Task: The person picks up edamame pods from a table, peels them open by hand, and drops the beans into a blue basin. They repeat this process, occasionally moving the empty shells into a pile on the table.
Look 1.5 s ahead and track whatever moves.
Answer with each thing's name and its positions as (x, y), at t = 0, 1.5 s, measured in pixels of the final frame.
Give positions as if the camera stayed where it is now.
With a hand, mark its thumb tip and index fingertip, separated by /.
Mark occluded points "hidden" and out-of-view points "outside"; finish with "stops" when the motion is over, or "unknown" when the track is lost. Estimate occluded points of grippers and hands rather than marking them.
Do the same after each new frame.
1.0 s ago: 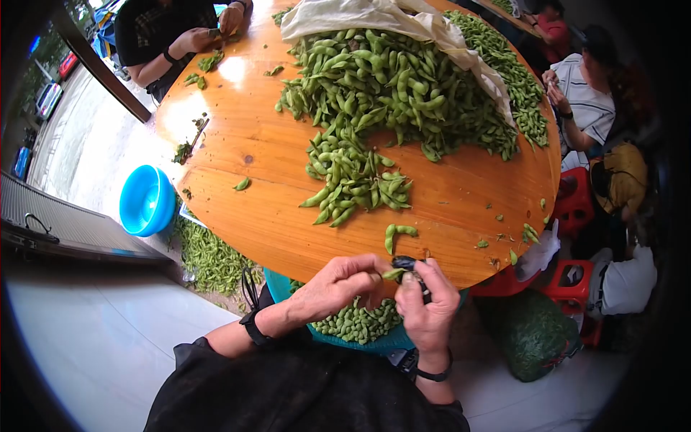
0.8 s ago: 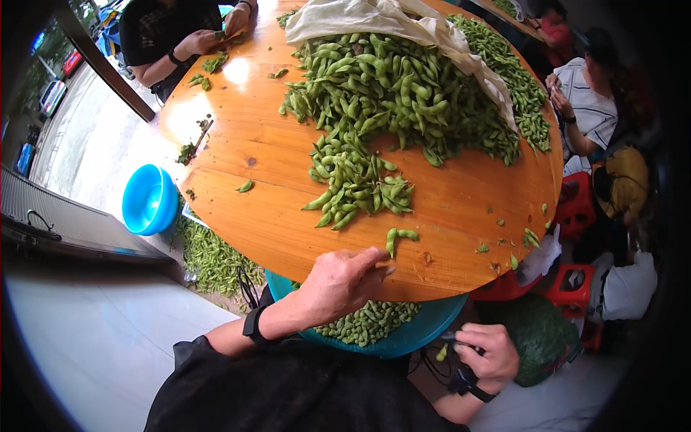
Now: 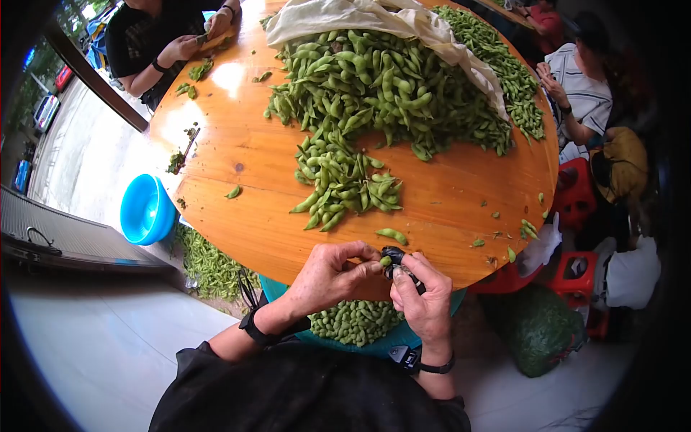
left hand: (380, 266)/(378, 263) (386, 265)/(400, 272)
right hand: (394, 274)/(391, 261) (401, 279)/(407, 269)

